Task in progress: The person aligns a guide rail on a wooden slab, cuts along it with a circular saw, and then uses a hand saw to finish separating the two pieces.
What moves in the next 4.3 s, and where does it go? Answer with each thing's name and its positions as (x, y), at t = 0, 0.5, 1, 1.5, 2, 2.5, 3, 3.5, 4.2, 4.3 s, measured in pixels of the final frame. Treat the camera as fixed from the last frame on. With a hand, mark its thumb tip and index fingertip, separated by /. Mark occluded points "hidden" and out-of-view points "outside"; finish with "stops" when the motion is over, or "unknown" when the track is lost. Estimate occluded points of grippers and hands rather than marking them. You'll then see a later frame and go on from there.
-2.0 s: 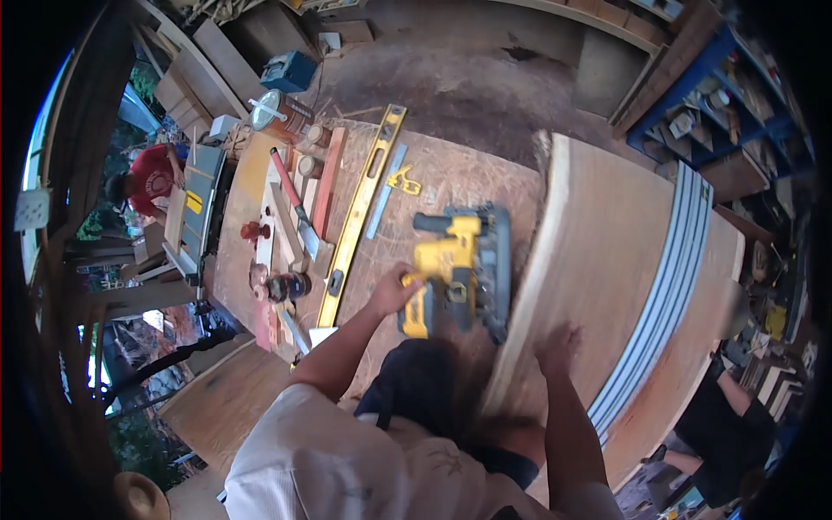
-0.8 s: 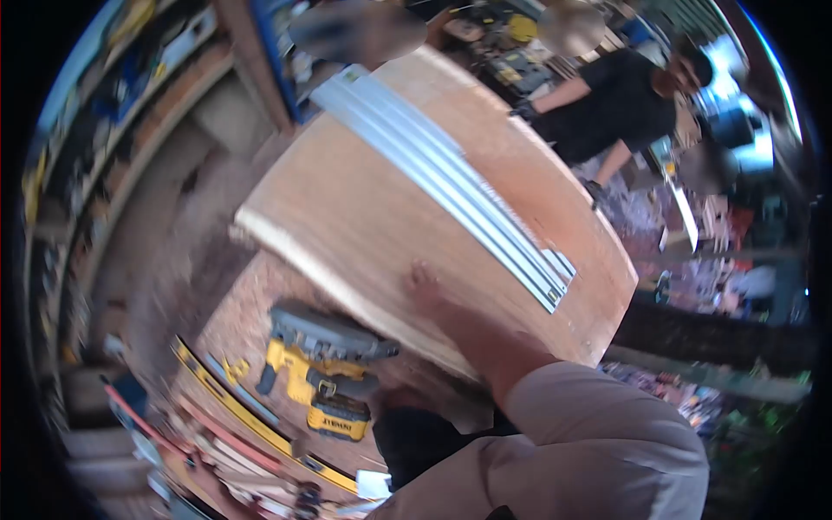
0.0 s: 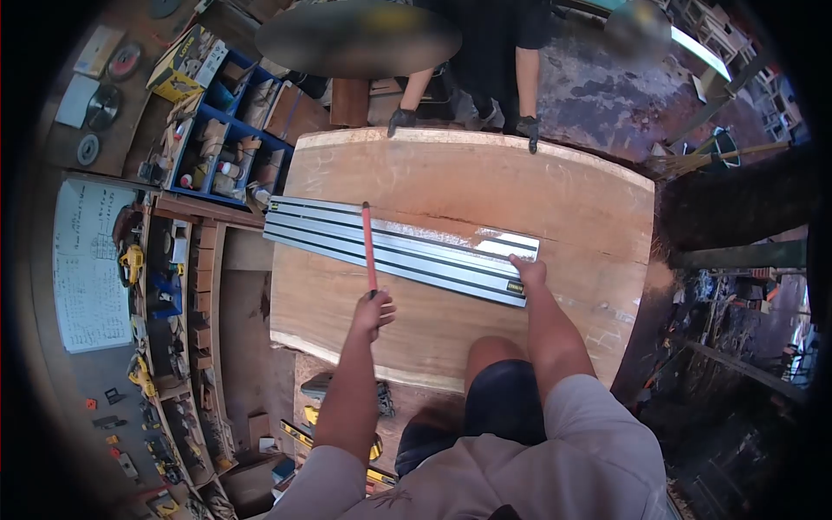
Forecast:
red-handled hand saw: (373, 294) (321, 306) (286, 392) (300, 380) (340, 298) (383, 243) (437, 181) (277, 181) (230, 180) (230, 180)
silver striped guide rail: (397, 252) (402, 281) (350, 312) (352, 348) (332, 366) stops
left hand: (385, 290)/(385, 296) (361, 292)/(357, 288) (333, 351)/(331, 348) (326, 368)/(324, 366) (370, 305)/(366, 297) (380, 261)/(371, 241) unknown
right hand: (513, 256)/(524, 258) (526, 313)/(525, 305) (477, 276)/(483, 272) (433, 342)/(441, 342) (423, 306)/(414, 273) (441, 272)/(445, 261) (491, 215)/(498, 205) (342, 205)/(345, 197) (295, 192)/(299, 184) (294, 193)/(297, 185)

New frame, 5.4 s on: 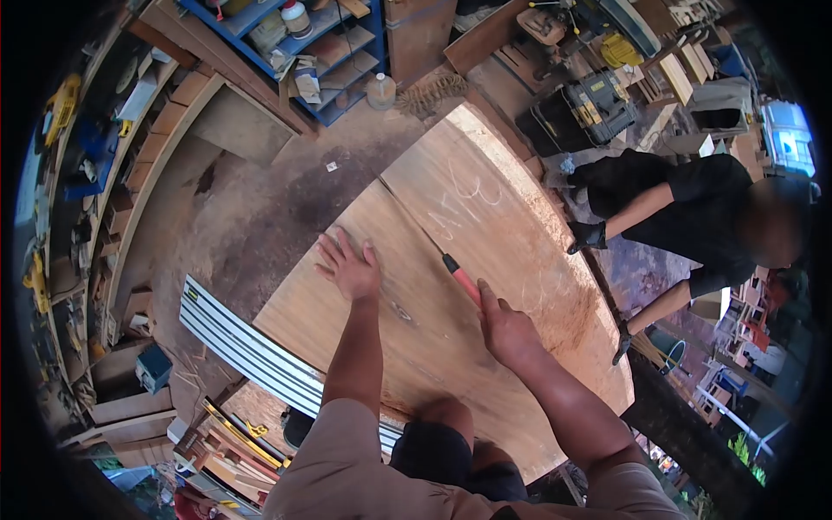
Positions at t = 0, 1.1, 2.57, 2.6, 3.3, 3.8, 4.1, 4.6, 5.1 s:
red-handled hand saw: (454, 266) (450, 255) (450, 257) (448, 255) (412, 217) (415, 222) (436, 245) (435, 235) (453, 259)
right hand: (483, 317)/(488, 281) (479, 306)/(480, 269) (480, 304)/(480, 266) (477, 302)/(477, 265) (449, 260)/(448, 237) (450, 259)/(450, 247) (464, 283)/(464, 271) (485, 300)/(458, 251) (501, 320)/(468, 270)

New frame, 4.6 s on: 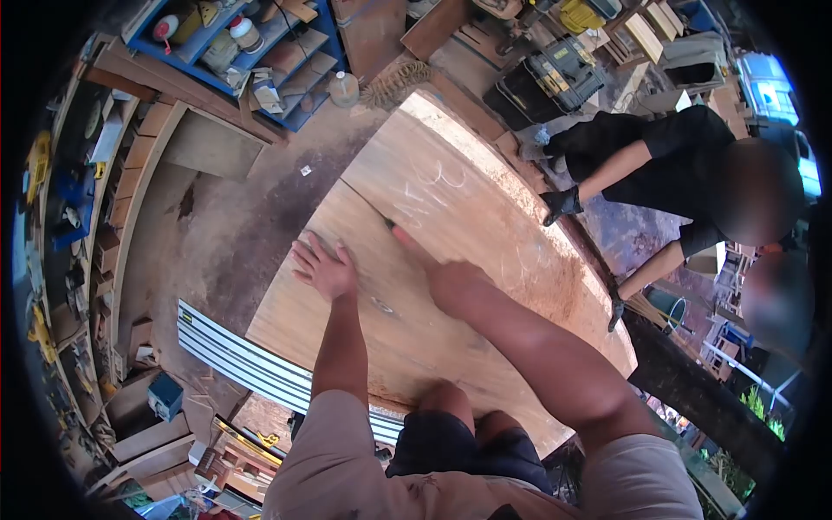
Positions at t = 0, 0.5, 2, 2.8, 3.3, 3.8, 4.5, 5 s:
red-handled hand saw: (394, 227) (415, 248) (436, 270) (462, 292) (438, 271) (452, 284) (447, 280) (483, 308)
right hand: (452, 285)/(418, 240) (471, 302)/(431, 257) (490, 319)/(459, 281) (506, 335)/(490, 302) (492, 325)/(478, 296) (511, 341)/(490, 308) (504, 334)/(483, 302) (535, 363)/(516, 331)

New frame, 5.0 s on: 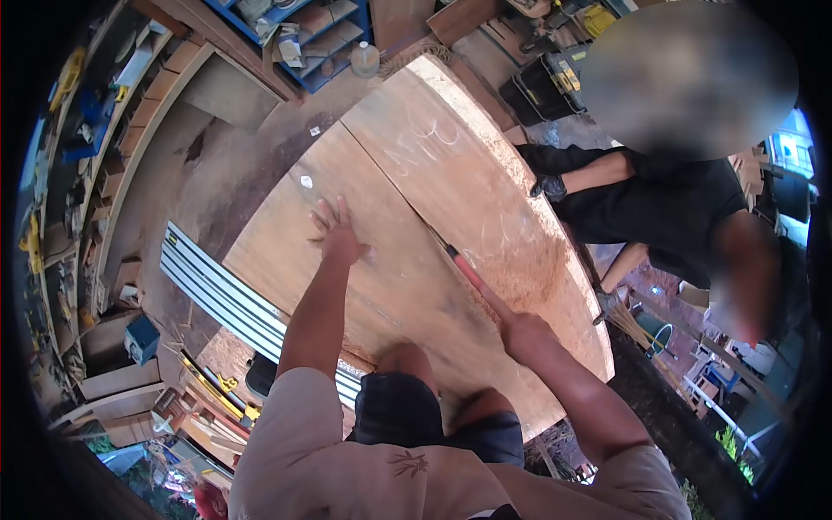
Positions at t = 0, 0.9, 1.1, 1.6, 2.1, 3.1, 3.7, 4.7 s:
red-handled hand saw: (454, 253) (457, 256) (449, 248) (465, 272) (435, 245) (443, 256) (470, 288) (460, 273)
left hand: (370, 253)/(339, 198) (370, 253)/(339, 197) (370, 253)/(340, 197) (371, 252)/(339, 197) (411, 312)/(375, 267) (411, 320)/(377, 272) (409, 316)/(374, 269) (418, 322)/(382, 280)
right hand: (501, 322)/(484, 284) (501, 322)/(482, 281) (499, 317)/(477, 277) (510, 332)/(491, 296) (473, 304)/(462, 270) (492, 312)/(472, 279) (508, 345)/(495, 309) (499, 333)/(492, 301)

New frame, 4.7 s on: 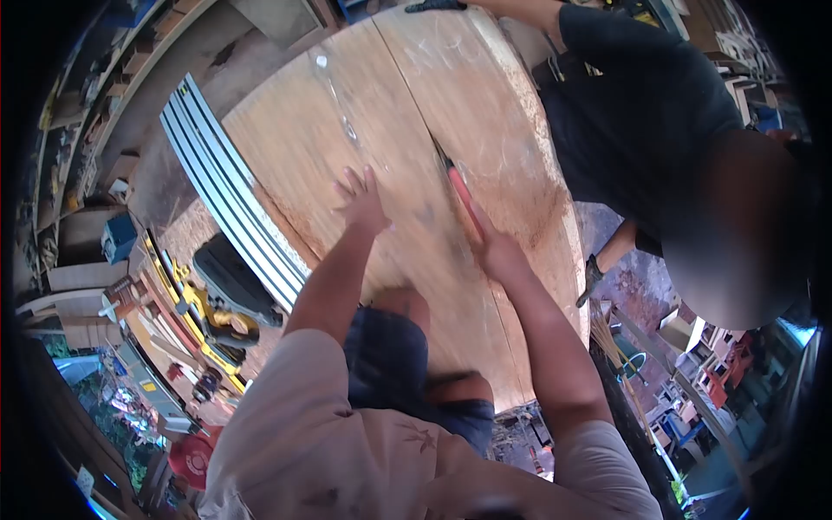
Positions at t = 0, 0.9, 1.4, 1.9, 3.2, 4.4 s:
red-handled hand saw: (450, 166) (454, 176) (474, 203) (476, 219) (469, 224) (295, 468)
left hand: (391, 224)/(366, 167) (480, 249)/(495, 235) (512, 273)/(517, 265) (515, 296)/(517, 289) (479, 219)/(468, 211) (206, 406)/(189, 382)
right hand: (478, 247)/(478, 206) (491, 258)/(491, 241) (523, 294)/(522, 276) (523, 334)/(530, 298) (514, 350)/(524, 312) outside/(497, 515)

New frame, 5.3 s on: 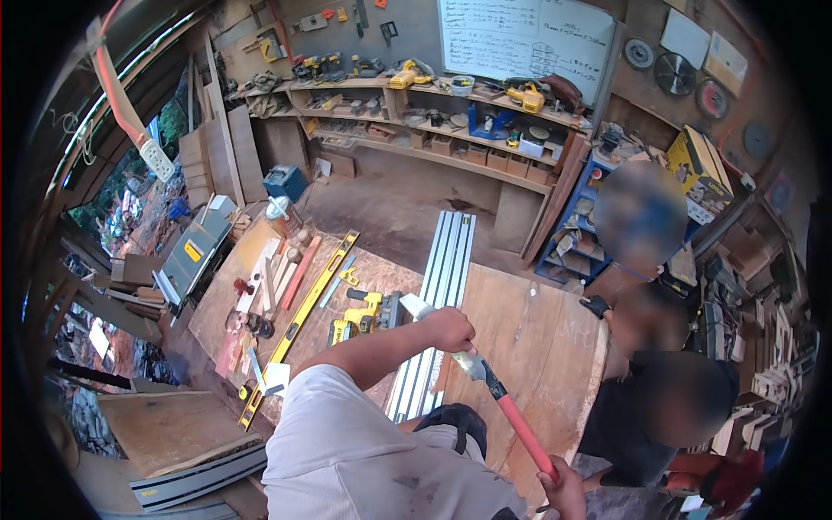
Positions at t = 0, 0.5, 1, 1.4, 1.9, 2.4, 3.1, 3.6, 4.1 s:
red-handled hand saw: (498, 393) (495, 397) (530, 397) (551, 397) (533, 399) (499, 391) (496, 384) stops
left hand: (474, 353)/(462, 341) (472, 355)/(458, 344) (487, 364)/(496, 346) (501, 397)/(504, 384) (501, 391)/(506, 377) (513, 401)/(512, 404) (465, 477)/(483, 461) (449, 478)/(484, 457) (448, 472)/(483, 454)
right hand: (540, 475)/(550, 459) (535, 475)/(545, 462) (526, 469)/(537, 462) (543, 454)/(553, 448) (541, 461)/(546, 455) (498, 455)/(508, 449) (468, 519)/outside outside outside

